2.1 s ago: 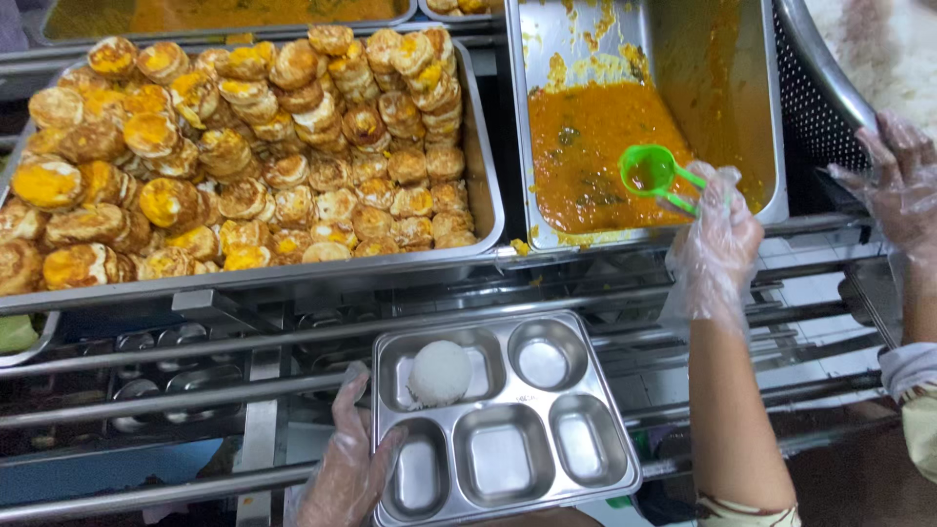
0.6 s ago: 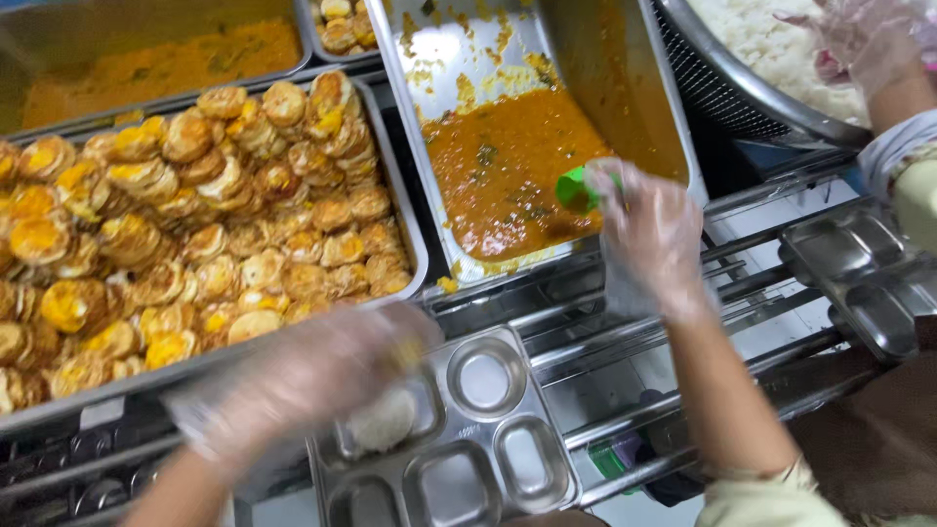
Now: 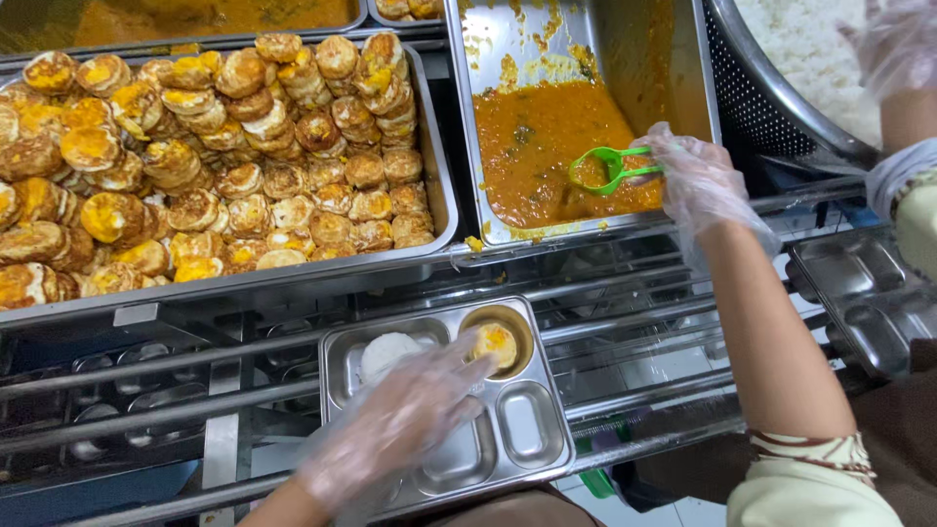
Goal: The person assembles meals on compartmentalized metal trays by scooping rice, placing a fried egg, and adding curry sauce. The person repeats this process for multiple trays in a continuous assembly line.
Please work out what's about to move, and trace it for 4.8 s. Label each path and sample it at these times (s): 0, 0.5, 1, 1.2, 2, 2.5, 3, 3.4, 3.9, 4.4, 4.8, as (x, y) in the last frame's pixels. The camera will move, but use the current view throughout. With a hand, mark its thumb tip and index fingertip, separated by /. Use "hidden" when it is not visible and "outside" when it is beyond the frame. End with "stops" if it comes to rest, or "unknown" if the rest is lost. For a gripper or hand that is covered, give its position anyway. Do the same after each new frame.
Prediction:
green plastic scoop: (605, 170) (551, 280) (496, 318) (508, 320) (565, 212) (622, 112) (612, 142) (631, 143) (643, 149) (625, 161) (606, 160)
steel compartment tray: (444, 405) (444, 405) (444, 405) (448, 394) (388, 410) (157, 402) stops
steel compartment tray: hidden (814, 293) (814, 293) (814, 293) (814, 293) (814, 293) (814, 293) (814, 293) (662, 336) (423, 391) (396, 414)
round fried egg: hidden hidden hidden hidden hidden hidden (398, 68) (337, 47) (644, 404) (376, 431) (467, 345)
left hand: (475, 403)/(484, 360) (353, 455)/(352, 423) (391, 471)/(400, 439) (407, 480)/(417, 445) (388, 484)/(399, 467) (247, 360)/(224, 335) (415, 89)/(399, 65) (376, 36)/(345, 22) (657, 414)/(660, 392) (409, 432)/(414, 409) (474, 356)/(464, 337)
right hand: (651, 131)/(643, 148) (600, 250)/(584, 260) (521, 323)/(515, 310) (529, 333)/(521, 317) (632, 212)/(600, 231) (688, 93)/(658, 114) (676, 129)/(641, 145) (695, 139)/(662, 148) (711, 157)/(683, 152) (691, 155)/(660, 160) (603, 129)/(616, 144)

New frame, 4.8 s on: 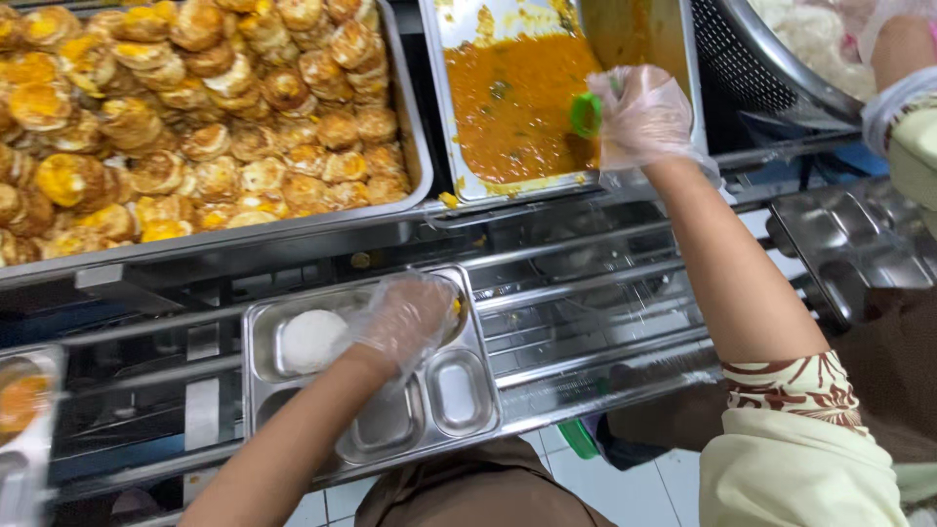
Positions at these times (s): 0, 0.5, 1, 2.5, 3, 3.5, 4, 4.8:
green plastic scoop: (589, 114) (564, 134) (459, 275) (488, 239) (596, 94) (625, 79) (625, 46) (568, 105)
steel compartment tray: hidden (774, 233) (774, 233) (774, 233) (774, 233) (774, 233) (641, 276) (411, 365)
round fried egg: (451, 307) (432, 315) stops
round fried egg: hidden hidden hidden hidden hidden (349, 38) (624, 317) (353, 428)
left hand: (457, 317)/(446, 299) (326, 421)/(314, 380) (283, 420)/(265, 406) (236, 289)/(220, 276) (355, 91)/(344, 38) (366, 49)/(361, 15) (608, 333)/(638, 300) (366, 429)/(374, 408)
right hand: (585, 80)/(599, 97) (612, 107)/(594, 120) (496, 248)/(483, 252) (545, 223)/(523, 255) (652, 87)/(638, 90) (687, 91)/(677, 83) (710, 47)/(696, 45) (639, 100)/(619, 104)

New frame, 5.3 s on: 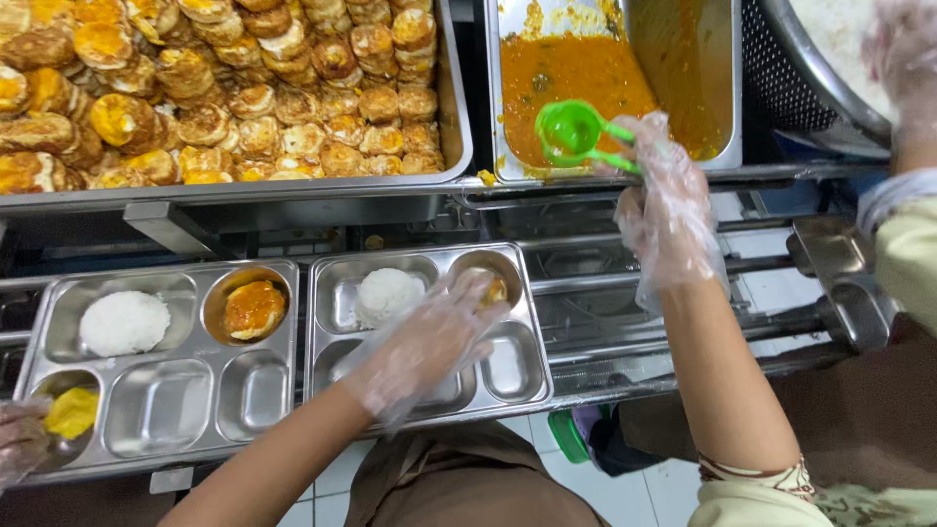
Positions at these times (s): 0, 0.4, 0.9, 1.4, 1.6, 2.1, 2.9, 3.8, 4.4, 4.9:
green plastic scoop: (577, 133) (576, 111) (586, 122) (546, 214) (509, 257) (488, 259) (603, 144) (597, 78) (620, 80) (667, 116)
steel compartment tray: (427, 335) (427, 335) (418, 340) (418, 337) (421, 335) (421, 335) (424, 333) (150, 367) stops
steel compartment tray: hidden hidden (831, 265) (831, 265) (831, 265) (831, 265) (831, 265) (632, 318) (456, 344) (456, 344)
left hand: (495, 345)/(504, 298) (405, 430)/(409, 372) (362, 400)/(357, 370) (366, 392)/(362, 360) (366, 386)/(358, 358) (360, 386)/(355, 362) (437, 417)/(429, 397) (568, 454)/(571, 387) (418, 233)/(394, 208) (450, 29)/(421, 7)
right hand: (646, 120)/(621, 127) (616, 97)/(607, 107) (624, 91)/(619, 105) (598, 197)/(582, 206) (555, 240)/(543, 243) (505, 290)/(502, 268) (670, 158)/(631, 174) (660, 68)/(638, 81) (668, 77)/(657, 72) (683, 136)/(691, 118)

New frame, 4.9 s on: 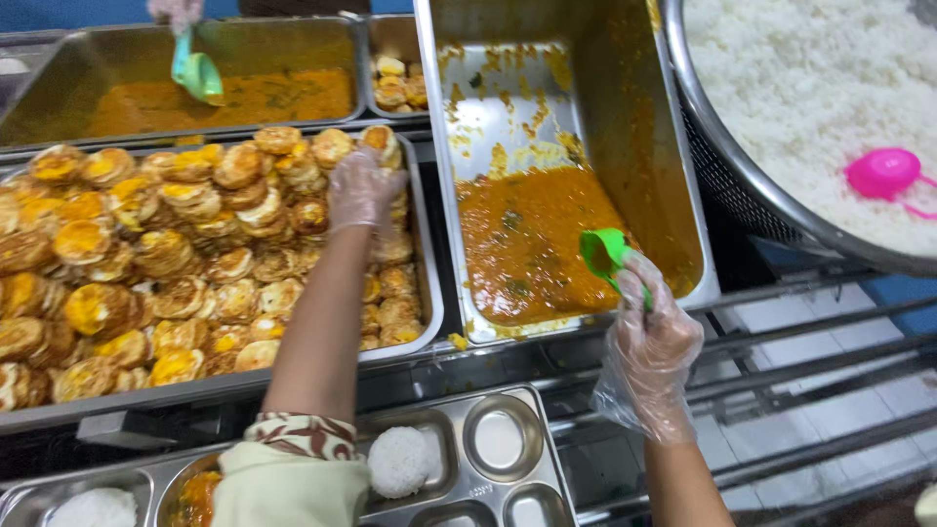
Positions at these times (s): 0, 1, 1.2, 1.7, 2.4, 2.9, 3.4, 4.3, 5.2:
green plastic scoop: (608, 255) (611, 258) (600, 258) (563, 235) (534, 220) (528, 239) (557, 244) (544, 281) (475, 427)
steel compartment tray: (447, 476) (447, 476) (447, 476) (447, 476) (447, 476) (447, 476) (447, 476) (447, 476) (416, 485)
round fried egg: hidden (346, 149) (338, 146) (336, 404) (400, 476) (499, 448) outside stops
left hand: (407, 172)/(379, 155) (373, 177)/(374, 166) (359, 162)/(349, 147) (363, 429)/(349, 407) (413, 508)/(399, 481) (508, 453)/(507, 429) outside/(419, 489) outside outside
right hand: (626, 273)/(631, 256) (615, 249)/(621, 245) (602, 248)/(605, 252) (555, 201)/(567, 224) (522, 207)/(533, 208) (557, 198)/(569, 233) (571, 211)/(581, 225) (581, 247)/(582, 273) (500, 459)/(480, 432)

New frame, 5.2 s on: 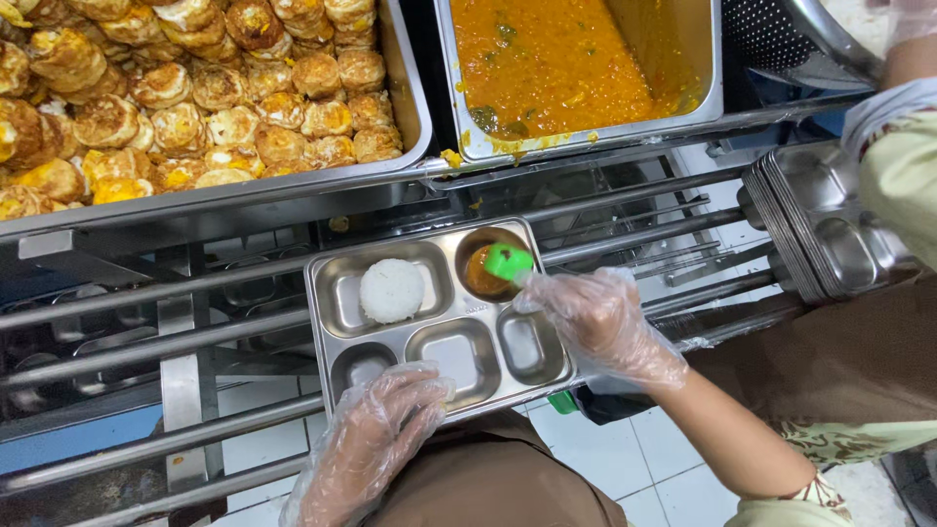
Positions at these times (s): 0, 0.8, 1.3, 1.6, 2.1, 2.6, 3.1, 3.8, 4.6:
green plastic scoop: (509, 263) (544, 208) (647, 21) (583, 83) (567, 89) (604, 40) (620, 44) (585, 31) (607, 42)
steel compartment tray: (439, 328) (384, 347) (74, 407) (79, 396) (79, 396) (79, 396) hidden hidden hidden
steel compartment tray: hidden hidden hidden (936, 240) (936, 240) (936, 240) (936, 240) (936, 240) (519, 330)
left hand: (435, 413)/(442, 386) (395, 424)/(386, 395) (123, 419)/(103, 383) (372, 408)/(366, 353) (444, 380)/(440, 345) (551, 368)/(552, 319) (668, 369)/(708, 307) (621, 332)/(637, 283) (486, 405)/(438, 387)
right hand: (533, 296)/(519, 265) (605, 199)/(578, 208) outside/(701, 18) (589, 51)/(601, 48) (590, 39)/(598, 66) outside/(651, 23) outside/(668, 32) (678, 21)/(631, 31) (693, 17)/(659, 34)

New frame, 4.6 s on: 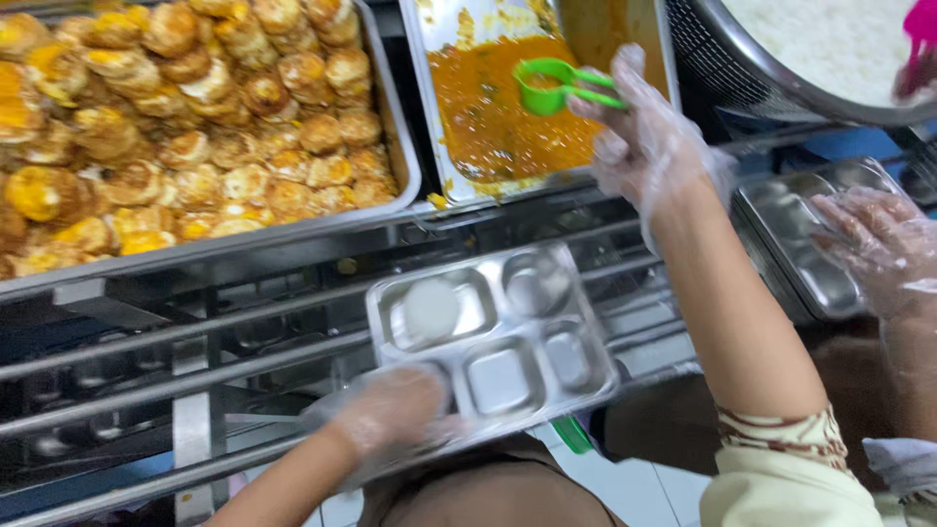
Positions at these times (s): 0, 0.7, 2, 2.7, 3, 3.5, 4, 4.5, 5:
green plastic scoop: (553, 86) (588, 133) (538, 172) (444, 275) (458, 280) (485, 270) (575, 29) (503, 114) (521, 82)
steel compartment tray: (490, 351) (401, 359) (401, 359) (401, 359) (401, 359) (406, 371) (183, 436) (115, 452) (115, 452)
steel compartment tray: hidden hidden (794, 231) (794, 231) (794, 231) (794, 231) (794, 231) (794, 231) (523, 340)
left hand: (470, 428)/(425, 413) (334, 104)/(336, 49) (421, 378)/(435, 322) (357, 411)/(350, 380) (360, 415)/(355, 384) (357, 440)/(379, 419) (170, 494)/(188, 447) (486, 436)/(493, 398) (495, 438)/(450, 425)
right hand: (623, 61)/(600, 76) (653, 137)/(633, 136) (596, 176)/(574, 174) (474, 299)/(464, 278) (486, 311)/(473, 282) (525, 264)/(511, 267) (630, 30)/(613, 55) (502, 94)/(515, 93) (567, 52)/(558, 68)

